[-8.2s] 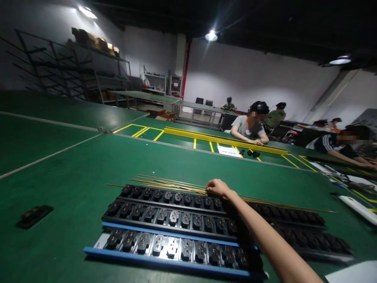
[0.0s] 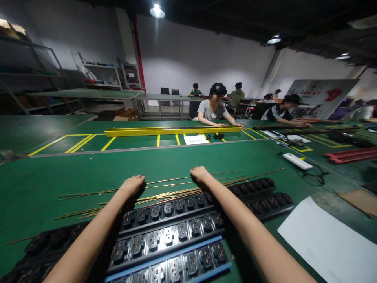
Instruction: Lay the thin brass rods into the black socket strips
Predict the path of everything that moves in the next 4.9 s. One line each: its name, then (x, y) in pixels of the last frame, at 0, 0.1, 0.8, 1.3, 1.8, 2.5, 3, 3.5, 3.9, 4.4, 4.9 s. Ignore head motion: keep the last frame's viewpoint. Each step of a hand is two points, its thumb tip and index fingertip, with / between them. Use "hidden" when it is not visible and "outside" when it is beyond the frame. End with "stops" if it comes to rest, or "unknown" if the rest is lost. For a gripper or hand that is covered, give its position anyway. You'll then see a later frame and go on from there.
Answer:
long thin brass rod: (174, 197) (174, 197) (172, 196) (175, 196) (176, 193) (176, 192) (182, 191) (181, 194) (183, 192) (185, 191) (186, 191)
left hand: (139, 182)/(143, 182) (139, 181)/(142, 183) (139, 193)/(142, 188) (148, 201)/(151, 196) (148, 200)/(151, 197) (145, 201)/(148, 198) (148, 199)/(155, 190) (149, 200)/(155, 191) (157, 203)/(161, 201) stops
right hand: (193, 179)/(193, 174) (192, 178)/(192, 173) (210, 187)/(208, 187) (209, 190)/(206, 189) (207, 184)/(205, 184) (202, 181)/(200, 180) (213, 183)/(212, 183) (217, 187)/(216, 187) (216, 183)/(215, 184) (224, 179)/(222, 179) (239, 183)/(235, 182)

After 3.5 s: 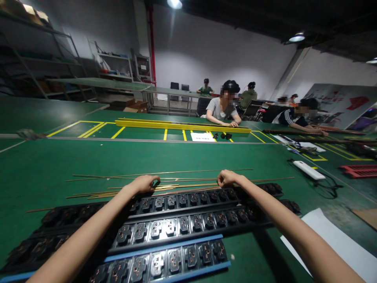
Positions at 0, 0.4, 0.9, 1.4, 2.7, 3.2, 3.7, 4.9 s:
long thin brass rod: (187, 188) (190, 187) (192, 186) (193, 186) (186, 190) (163, 201) (158, 220) (180, 219)
left hand: (153, 190)/(159, 183) (161, 195)/(165, 193) (160, 194)/(163, 193) (160, 193)/(163, 193) (160, 193)/(160, 193) (145, 182)/(148, 183) (142, 200)/(148, 198) (143, 206)/(149, 202)
right hand: (221, 186)/(220, 186) (220, 182)/(219, 183) (229, 179)/(227, 179) (244, 185)/(240, 184) (246, 179)/(244, 178) (248, 181)/(246, 176) (256, 192)/(251, 187) (255, 192)/(249, 187)

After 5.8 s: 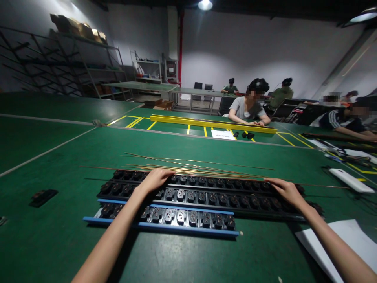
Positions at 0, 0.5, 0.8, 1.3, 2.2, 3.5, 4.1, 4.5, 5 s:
left hand: (169, 177)/(176, 174) (169, 177)/(178, 172) (191, 181)/(199, 174) (207, 184)/(212, 175) stops
right hand: (271, 185)/(265, 181) (271, 185)/(265, 181) (271, 185)/(265, 181) (272, 184)/(264, 180) (271, 184)/(264, 179) (301, 190)/(293, 182) (300, 189)/(292, 183) (256, 182)/(251, 170) (218, 184)/(217, 174)

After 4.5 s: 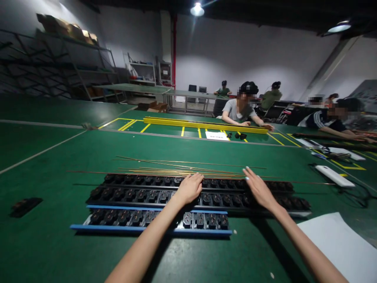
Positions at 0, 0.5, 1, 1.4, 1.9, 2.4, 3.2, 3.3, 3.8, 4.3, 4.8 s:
long thin brass rod: (199, 177) (198, 178) (194, 177) (187, 177) (187, 176) (186, 177) (187, 176) (187, 176) (187, 176) (194, 177) (194, 177)
left hand: (201, 185)/(205, 177) (201, 184)/(204, 177) (200, 182)/(196, 172) (131, 173)/(129, 166) (115, 181)/(112, 173) (115, 179)/(117, 173) (140, 182)/(140, 173) (140, 182)/(139, 173) (148, 181)/(143, 170) (170, 184)/(169, 173) (174, 186)/(169, 173)
right hand: (247, 180)/(243, 170) (211, 185)/(210, 174) stops

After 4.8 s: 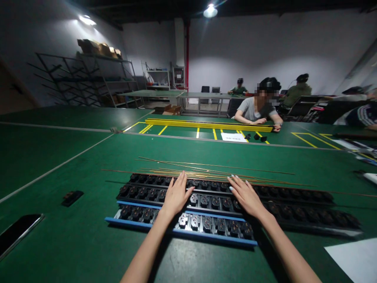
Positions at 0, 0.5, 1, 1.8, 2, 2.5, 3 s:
left hand: (193, 188)/(187, 175) (198, 183)/(193, 170) (205, 184)/(198, 171) stops
right hand: (230, 189)/(228, 178) (228, 186)/(228, 173) (217, 183)/(220, 172) (223, 183)/(220, 173) stops

